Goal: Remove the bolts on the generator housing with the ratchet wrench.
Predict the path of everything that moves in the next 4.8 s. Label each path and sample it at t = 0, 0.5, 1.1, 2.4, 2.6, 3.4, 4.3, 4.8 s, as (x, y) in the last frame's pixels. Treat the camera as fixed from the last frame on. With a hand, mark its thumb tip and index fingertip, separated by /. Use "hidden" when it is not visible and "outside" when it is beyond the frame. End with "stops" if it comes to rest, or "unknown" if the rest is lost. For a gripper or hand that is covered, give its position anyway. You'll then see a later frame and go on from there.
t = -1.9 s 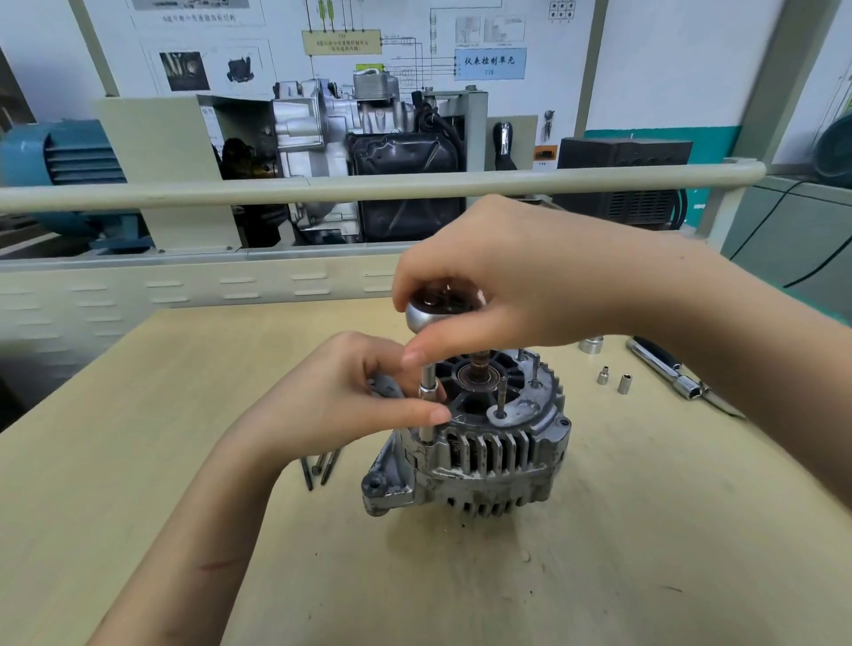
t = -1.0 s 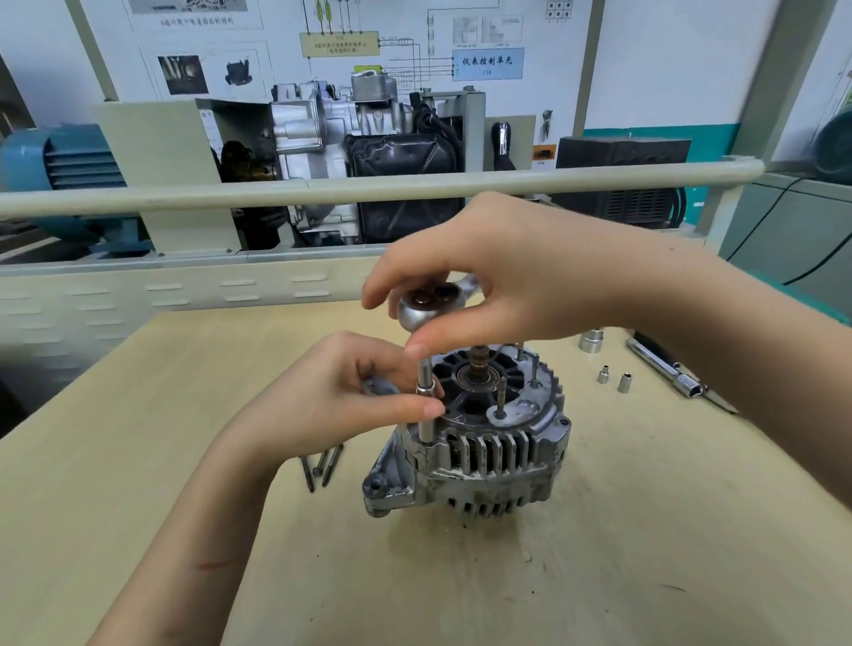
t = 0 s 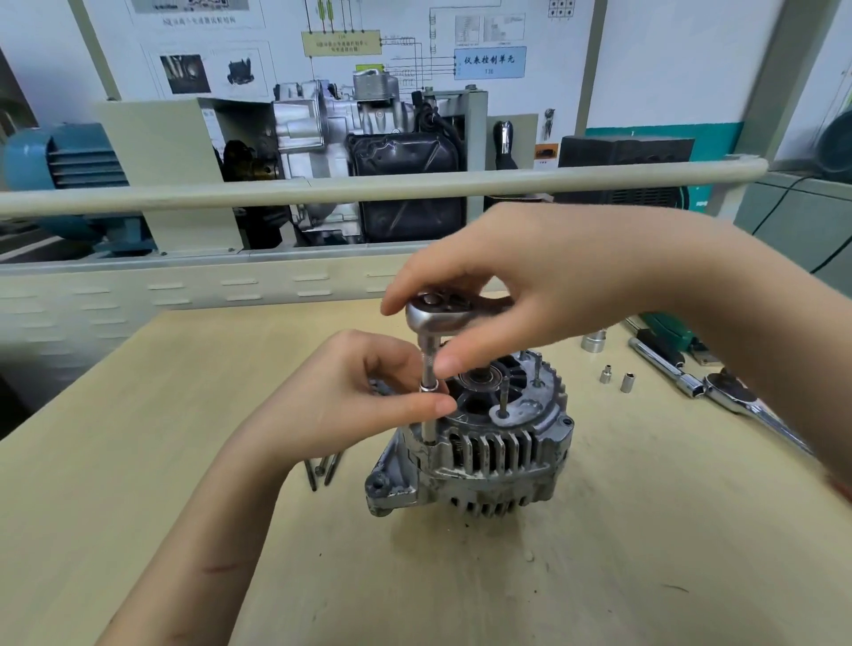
left hand: (465, 410)/(455, 402) (447, 411)/(449, 401) (458, 404)/(437, 405) (456, 403)/(412, 409) (459, 409)/(461, 412) (459, 415)/(443, 425) (459, 413)/(428, 420) (472, 422)/(417, 405)
right hand: (410, 365)/(378, 323) (426, 325)/(384, 307) (415, 325)/(397, 311) (419, 342)/(437, 311) (410, 336)/(415, 315) (397, 336)/(401, 316) (402, 337)/(421, 318) (396, 344)/(419, 321)

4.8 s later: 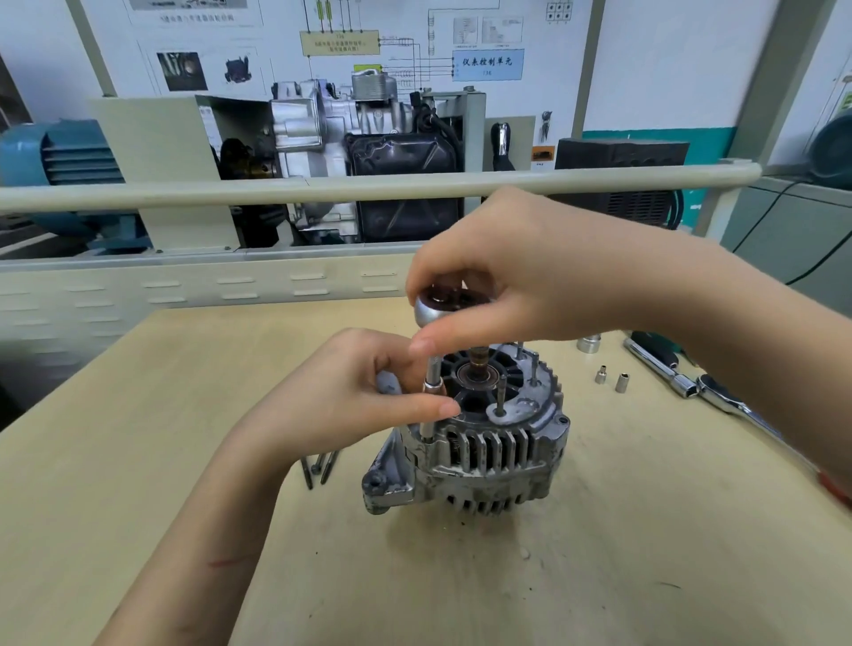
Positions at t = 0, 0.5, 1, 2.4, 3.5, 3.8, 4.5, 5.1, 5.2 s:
left hand: (469, 419)/(414, 403) (464, 409)/(432, 392) (464, 413)/(435, 404) (474, 405)/(439, 381) (463, 410)/(417, 396) (451, 401)/(426, 403) (464, 408)/(420, 395) (459, 408)/(409, 392) (459, 406)/(405, 392)
right hand: (395, 342)/(418, 319) (381, 346)/(361, 301) (386, 350)/(353, 299) (391, 341)/(377, 294) (389, 342)/(376, 298) (394, 335)/(364, 304) (385, 327)/(365, 304) (358, 357)/(364, 294) (357, 356)/(361, 295)

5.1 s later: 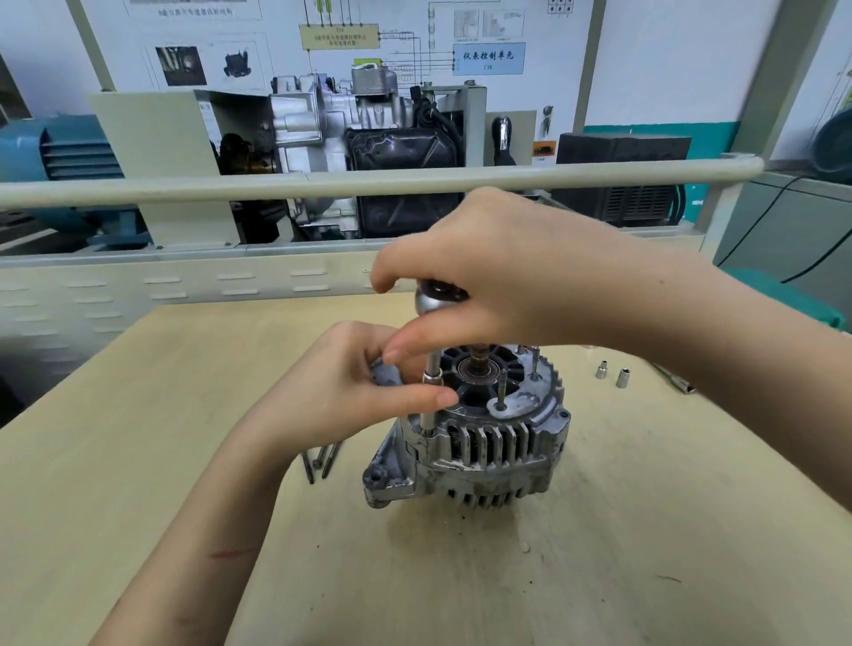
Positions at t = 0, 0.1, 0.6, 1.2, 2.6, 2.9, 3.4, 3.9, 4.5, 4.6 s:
left hand: (459, 401)/(410, 387) (460, 400)/(406, 387) (450, 403)/(450, 385) (457, 401)/(450, 404) (451, 400)/(430, 399) (455, 400)/(466, 389) (465, 401)/(454, 400) (463, 403)/(426, 399) (460, 403)/(420, 391) (457, 392)/(450, 383)
right hand: (359, 350)/(364, 288) (358, 349)/(361, 289) (403, 319)/(389, 306) (416, 329)/(396, 311) (403, 324)/(440, 303) (412, 316)/(402, 306) (405, 323)/(420, 312) (397, 331)/(426, 307) (391, 328)/(425, 311) (395, 323)/(419, 310)

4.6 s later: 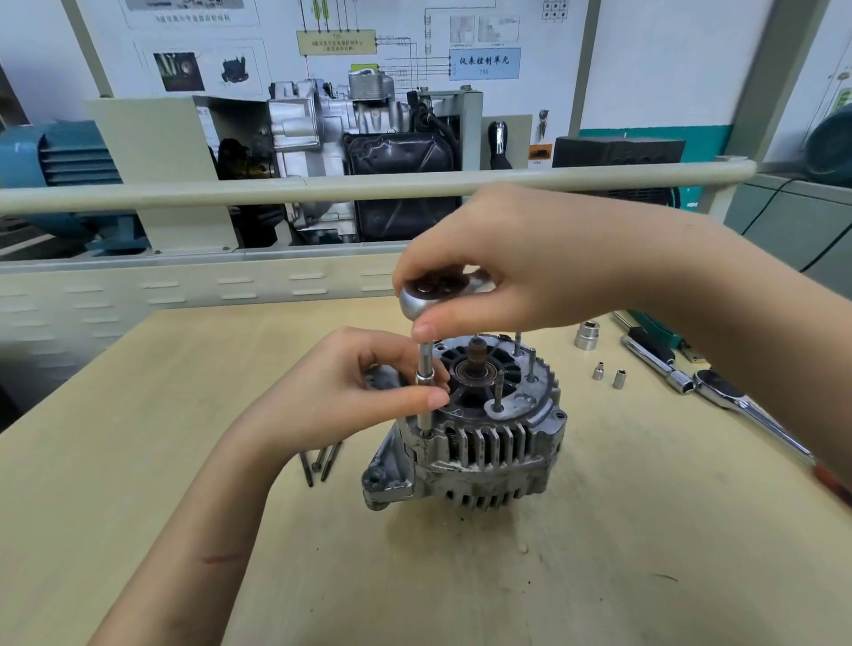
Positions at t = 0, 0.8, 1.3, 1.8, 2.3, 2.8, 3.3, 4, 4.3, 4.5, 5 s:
left hand: (454, 394)/(447, 385) (459, 407)/(429, 398) (446, 395)/(442, 392) (463, 394)/(461, 383) (453, 388)/(433, 388) (465, 392)/(410, 403) (465, 395)/(404, 395) (461, 390)/(421, 393) (444, 396)/(435, 396) (450, 393)/(406, 393) (456, 402)/(451, 381)
right hand: (392, 326)/(416, 313) (390, 330)/(411, 312) (398, 324)/(408, 310) (400, 330)/(370, 297) (391, 325)/(356, 280) (380, 329)/(369, 289) (377, 338)/(369, 290) (373, 336)/(370, 301) (378, 342)/(358, 315) (367, 345)/(360, 296) (417, 320)/(397, 312)

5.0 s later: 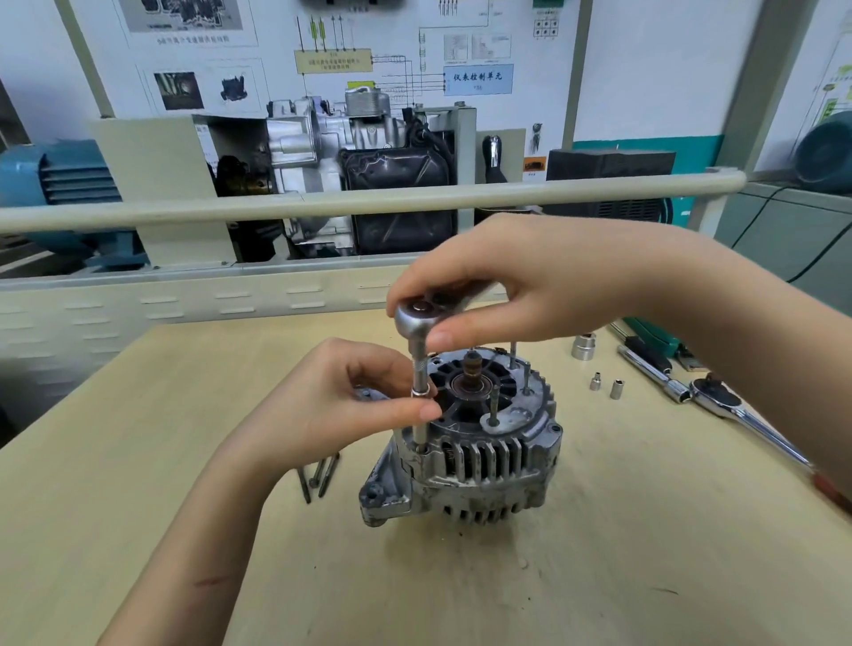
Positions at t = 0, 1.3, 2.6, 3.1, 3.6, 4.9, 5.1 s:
left hand: (450, 417)/(446, 396) (449, 413)/(445, 407) (455, 415)/(441, 419) (455, 414)/(447, 414) (449, 414)/(460, 407) (454, 408)/(397, 404) (457, 417)/(443, 406)
right hand: (411, 337)/(391, 329) (399, 337)/(400, 319) (405, 332)/(429, 320) (401, 332)/(430, 322) (398, 334)/(414, 327) (390, 347)/(428, 326) (391, 345)/(414, 338)

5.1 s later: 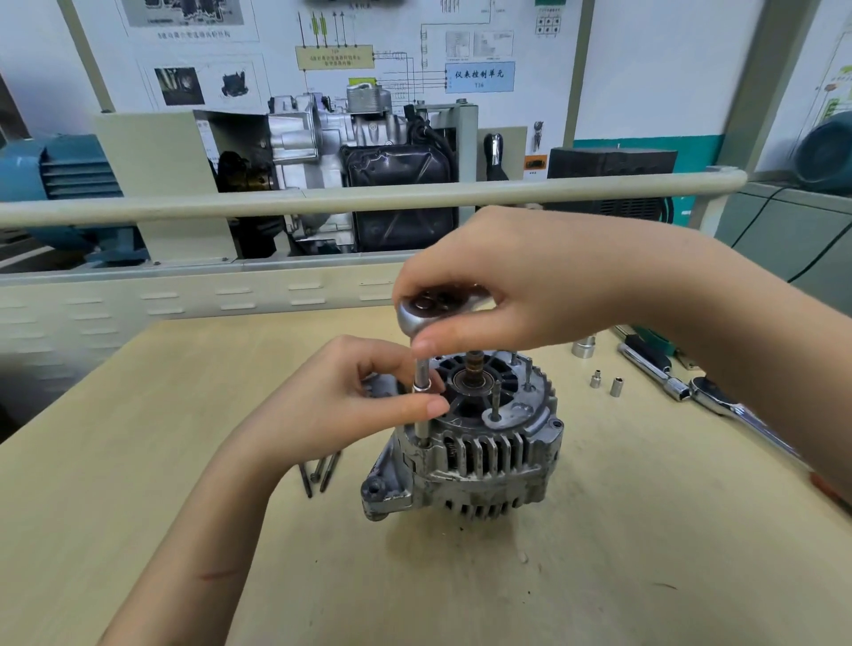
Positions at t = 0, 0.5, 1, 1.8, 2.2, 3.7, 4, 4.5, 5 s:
left hand: (460, 411)/(445, 400) (463, 403)/(445, 402) (452, 404)/(419, 400) (446, 400)/(423, 407) (464, 399)/(426, 402) (450, 409)/(418, 410) (451, 400)/(415, 406) (447, 418)/(446, 409) (454, 413)/(460, 388)
right hand: (395, 339)/(418, 332) (407, 339)/(429, 328) (405, 343)/(440, 324) (391, 339)/(422, 328) (394, 351)/(439, 323) (380, 333)/(397, 323) (368, 322)/(418, 314) (408, 332)/(396, 319) (416, 323)/(389, 319)

